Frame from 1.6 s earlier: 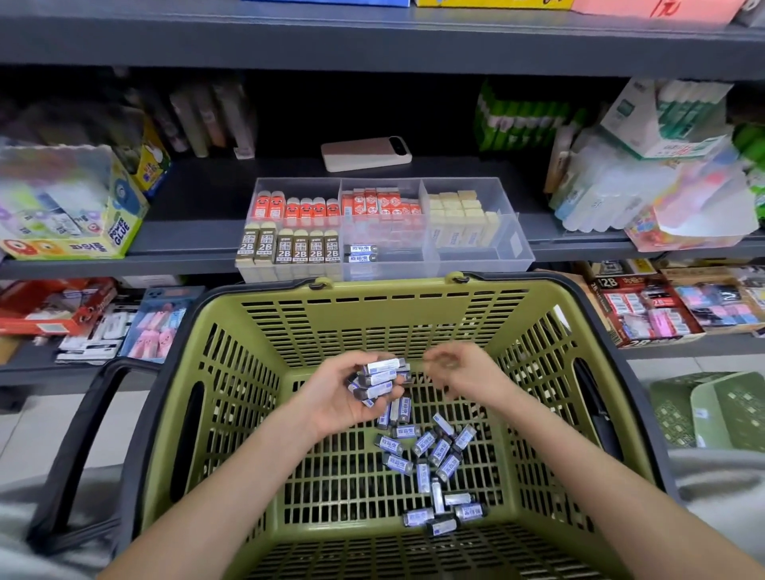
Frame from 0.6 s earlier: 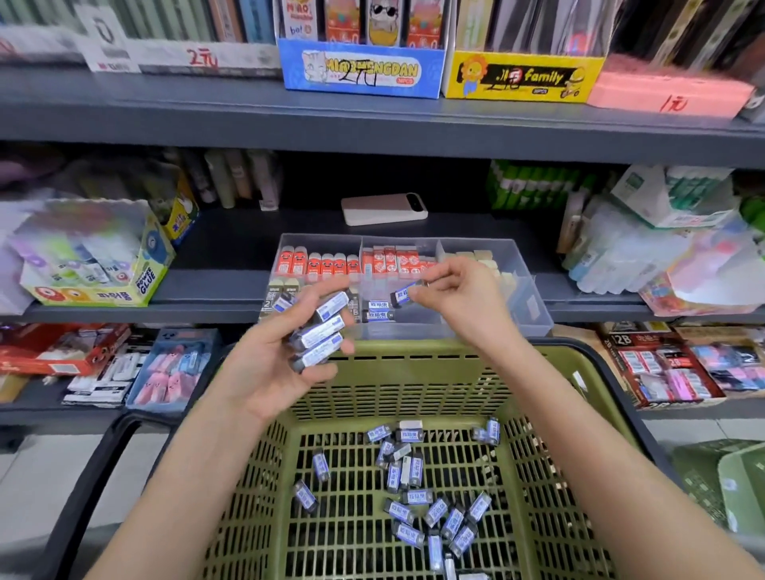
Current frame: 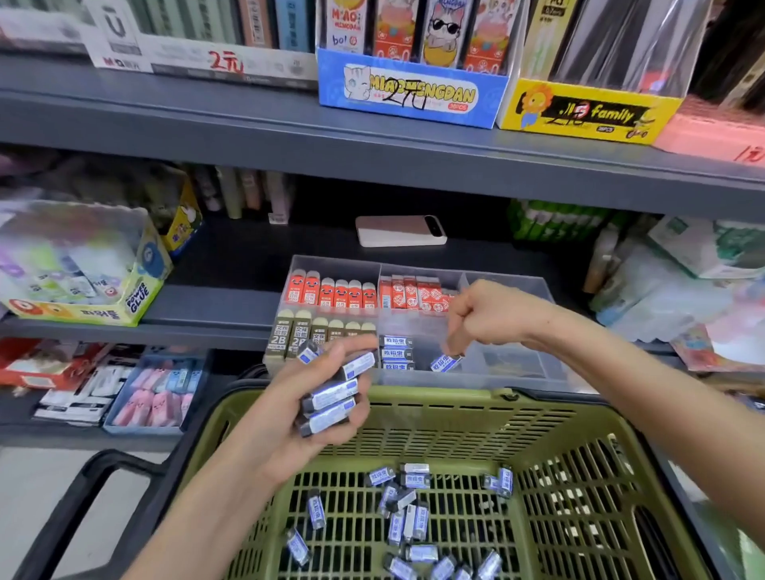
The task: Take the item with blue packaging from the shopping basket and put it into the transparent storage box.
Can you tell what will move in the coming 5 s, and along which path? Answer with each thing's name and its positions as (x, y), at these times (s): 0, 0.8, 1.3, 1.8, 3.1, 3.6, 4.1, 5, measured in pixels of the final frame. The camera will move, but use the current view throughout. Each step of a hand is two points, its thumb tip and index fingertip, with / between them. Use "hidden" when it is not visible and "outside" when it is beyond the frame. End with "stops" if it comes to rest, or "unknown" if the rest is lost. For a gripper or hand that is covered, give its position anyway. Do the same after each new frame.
bunch of blue-label erasers: (331, 392) (328, 393) (338, 409) (344, 411) (341, 418) (338, 424) (335, 415) (361, 420)
blue-label eraser: (357, 365) (350, 364) (367, 375) (430, 311) hidden hidden (433, 368) hidden
blue-label eraser: (307, 354) (303, 356) (320, 367) (326, 370) (337, 378) (385, 375) (439, 333) (434, 348)
blue-label eraser: hidden hidden hidden hidden hidden (344, 410) (340, 401) (367, 402)
left hand: (351, 363)/(384, 348) (353, 359)/(377, 346) (370, 368)/(394, 343) (367, 369)/(385, 331) (310, 332)/(392, 376) (314, 333)/(394, 350) (313, 327)/(384, 362) (345, 323)/(396, 369)
right hand: (443, 355)/(453, 351) (428, 360)/(457, 380) (368, 358)/(363, 356) (425, 309)/(423, 317) (345, 365)/(332, 336) (390, 383)/(373, 366) (437, 337)/(430, 315) (373, 391)/(360, 379)

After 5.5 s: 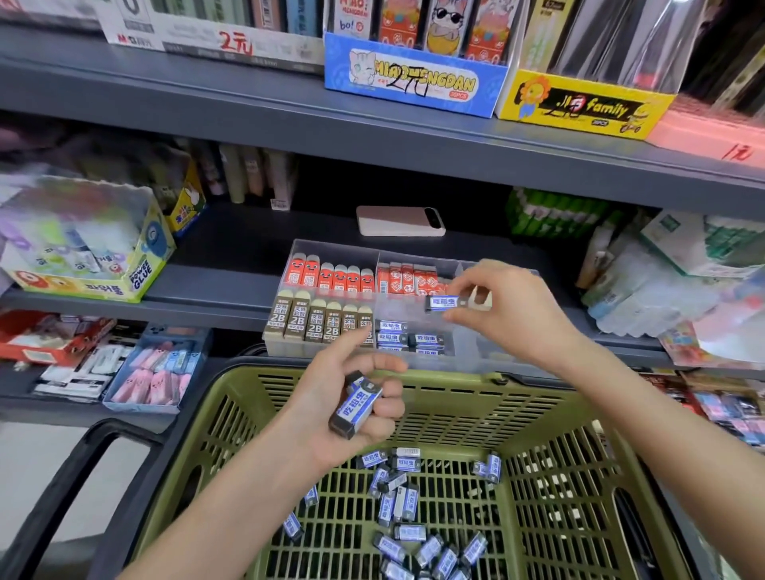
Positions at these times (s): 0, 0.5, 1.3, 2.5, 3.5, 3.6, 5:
bunch of blue-label erasers: (355, 403) (320, 398) (326, 395) (345, 335) (366, 324) (369, 325) hidden
blue-label eraser: (443, 303) (429, 327) hidden (423, 329) (423, 329) (423, 329) hidden
left hand: (379, 329)/(404, 373) (341, 322)/(368, 358) (340, 319)/(368, 353) (367, 338)/(366, 319) (382, 334)/(380, 329) (386, 335)/(384, 330) (341, 328)/(334, 311)
right hand: (441, 310)/(444, 295) (445, 338)/(452, 330) (401, 316)/(397, 308) (441, 345)/(434, 331) (444, 327)/(412, 301) (442, 325)/(410, 302) (396, 344)/(391, 345)

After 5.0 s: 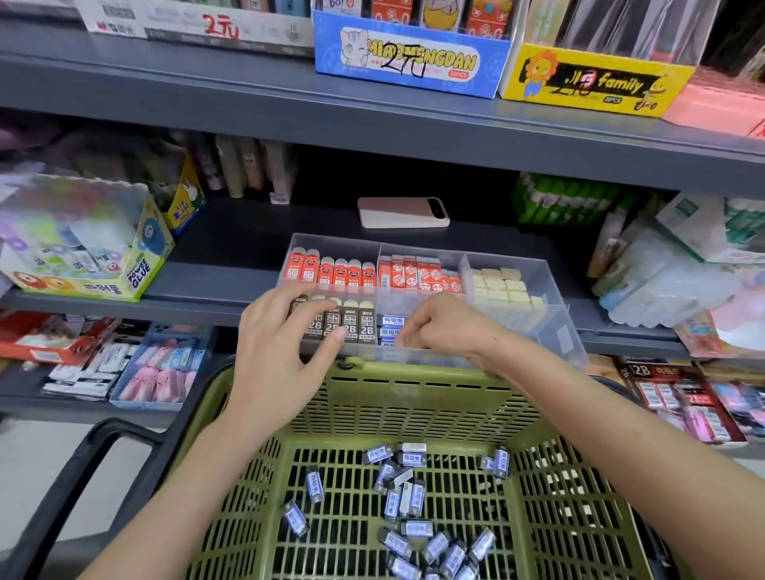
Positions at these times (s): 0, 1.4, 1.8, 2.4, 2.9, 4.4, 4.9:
bunch of blue-label erasers: hidden (399, 503) (389, 490) (432, 471) (444, 436) (336, 302) (318, 273)
small bunch of blue-label erasers: hidden (438, 492) (454, 476) (443, 454) hidden hidden hidden
blue-label eraser: hidden hidden hidden hidden hidden (355, 283) (392, 319)
blue-label eraser: hidden hidden hidden hidden hidden (340, 316) (341, 270)
left hand: (341, 325)/(334, 307) (415, 512)/(399, 445) (403, 498)/(410, 457) (446, 428)/(471, 454) (475, 420)/(483, 407) (346, 253)/(367, 274) (332, 274)/(333, 244)
right hand: (399, 340)/(394, 341) (426, 510)/(428, 475) (438, 493)/(445, 468) (431, 465)/(424, 425) (471, 376)/(464, 379) (366, 280)/(370, 268) (400, 318)/(407, 316)

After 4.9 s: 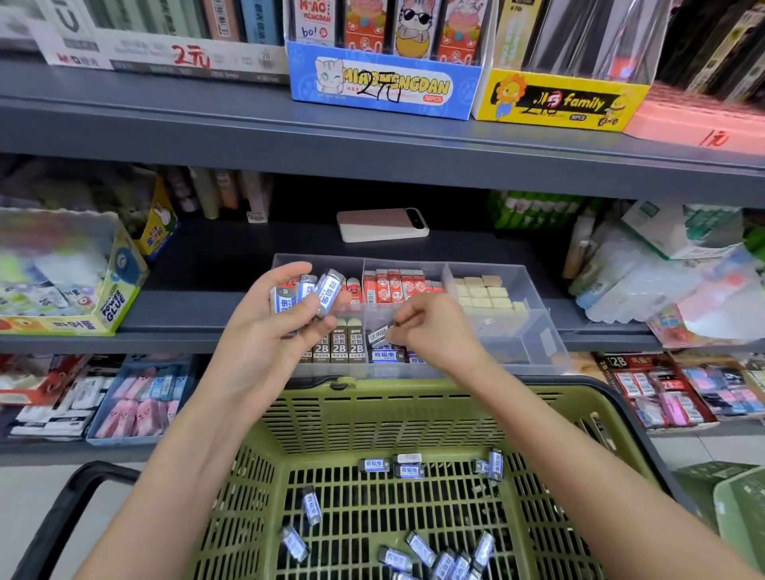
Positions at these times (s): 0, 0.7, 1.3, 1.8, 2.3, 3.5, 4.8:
bunch of blue-label erasers: (305, 297) (304, 305) (277, 290) (287, 298) (319, 312) (342, 317) (430, 291)
blue-label eraser: (327, 291) (349, 289) (387, 322) (380, 328) hidden (383, 328) (383, 328)
blue-label eraser: (306, 291) (313, 303) (290, 282) (311, 287) (357, 290) (421, 348) hidden
left hand: (319, 297)/(318, 266) (341, 298)/(333, 280) (296, 284)/(293, 274) (315, 289)/(306, 277) (369, 297)/(344, 307) (364, 322)/(343, 307) (419, 314)/(422, 306)
right hand: (389, 333)/(395, 331) (346, 299)/(340, 310) (394, 314)/(405, 312) (396, 314)/(401, 328) (367, 277)/(357, 304) (435, 344)/(429, 355) (434, 283)/(422, 284)

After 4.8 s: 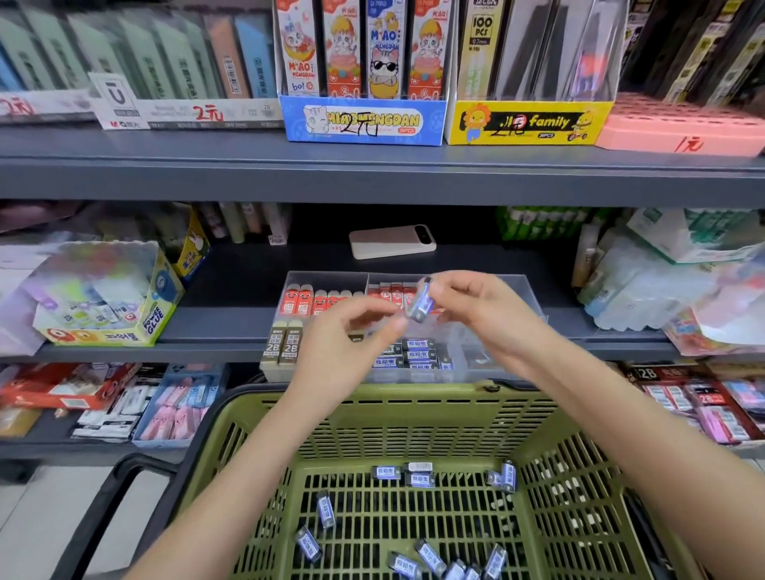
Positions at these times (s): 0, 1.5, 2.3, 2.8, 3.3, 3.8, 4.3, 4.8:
bunch of blue-label erasers: hidden hidden (324, 514) (332, 502) (382, 519) (370, 538) (369, 537) (369, 561)
pair of blue-label erasers: (503, 477) (503, 477) (498, 480) (483, 485) (390, 510) hidden hidden hidden
small bunch of blue-label erasers: hidden hidden outside outside outside (448, 574) (433, 577) (428, 575)
left hand: (406, 321)/(408, 313) (372, 388)/(366, 355) (337, 531)/(314, 505) (341, 508)/(334, 489) (393, 474)/(409, 500) (390, 525)/(401, 505) (398, 516)/(394, 517) (395, 541)/(394, 537)
right hand: (423, 292)/(412, 293) (422, 334)/(407, 331) (500, 494)/(503, 463) (464, 488)/(475, 475) (401, 500)/(399, 460) outside/(454, 539) outside/(425, 551) outside/(426, 573)

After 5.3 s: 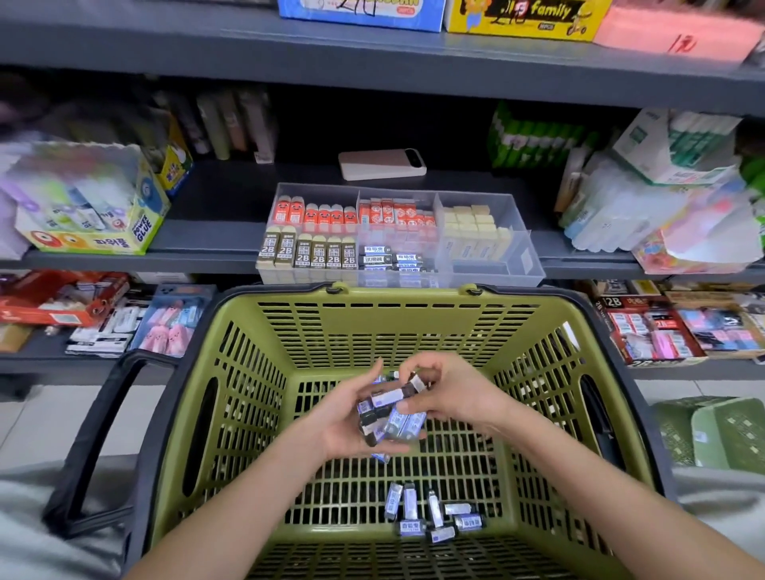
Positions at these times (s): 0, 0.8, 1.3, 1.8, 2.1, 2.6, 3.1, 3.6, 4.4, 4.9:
bunch of blue-label erasers: (385, 416) (334, 295) (309, 245) (322, 247) (329, 249) (329, 241) (312, 258) (308, 264) (321, 270) (331, 283)
blue-label eraser: (414, 386) (431, 245) (405, 257) (405, 257) (408, 257) (408, 257) (408, 257) (408, 257) hidden hidden
blue-label eraser: hidden (367, 290) (338, 236) (352, 239) (363, 243) (365, 228) (422, 249) (412, 242) hidden hidden
blue-label eraser: hidden (345, 288) (319, 240) (332, 242) (344, 244) (345, 232) (330, 247) (326, 253) (342, 262) (390, 242)
left hand: (396, 369)/(420, 399) (341, 242)/(375, 265) (307, 195)/(342, 212) (324, 198)/(360, 216) (338, 198)/(372, 219) (333, 182)/(379, 206) (319, 206)/(357, 226) (312, 212)/(350, 234) (329, 218)/(366, 240) (344, 234)/(381, 250)
right hand: (397, 410)/(400, 388) (413, 233)/(443, 234) (388, 241)/(418, 237) (401, 240)/(420, 252) (361, 236)/(368, 235) (362, 234)/(359, 213) (421, 239)/(429, 231) (414, 223)/(428, 235) (354, 231)/(359, 237) (390, 231)/(398, 220)

